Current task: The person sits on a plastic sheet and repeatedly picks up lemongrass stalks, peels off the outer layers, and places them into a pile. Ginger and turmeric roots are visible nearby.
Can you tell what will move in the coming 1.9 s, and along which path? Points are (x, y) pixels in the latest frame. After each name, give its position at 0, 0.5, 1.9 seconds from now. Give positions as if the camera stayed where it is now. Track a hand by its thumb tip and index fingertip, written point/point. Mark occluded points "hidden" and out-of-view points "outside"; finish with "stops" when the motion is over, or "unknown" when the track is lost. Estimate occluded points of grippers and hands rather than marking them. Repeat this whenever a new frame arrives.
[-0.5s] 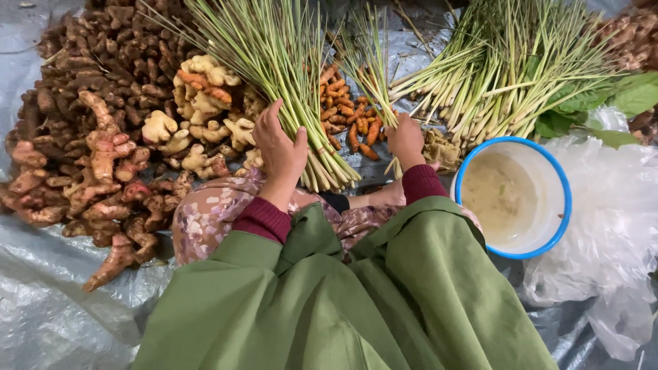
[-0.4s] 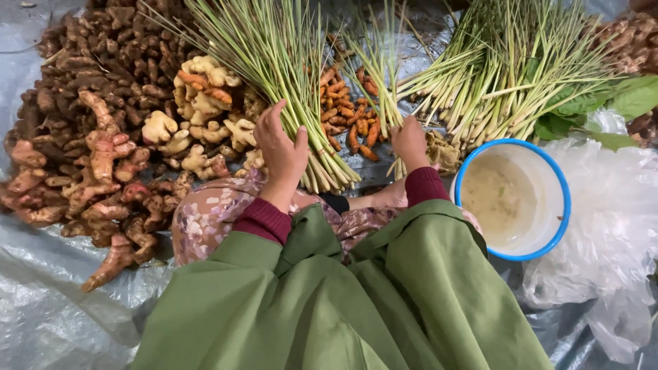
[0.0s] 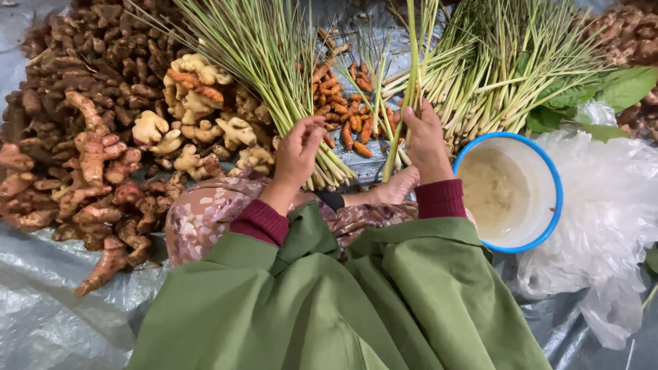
small bunch of lemongrass stalks: (414, 82) (379, 88) (295, 106)
single lemongrass stalk: (403, 115) (354, 105) hidden
left hand: (323, 130)/(325, 120) (350, 152)/(351, 164) (316, 127)/(313, 123)
right hand: (407, 107)/(405, 103) (375, 121)/(369, 117) (400, 129)/(409, 134)

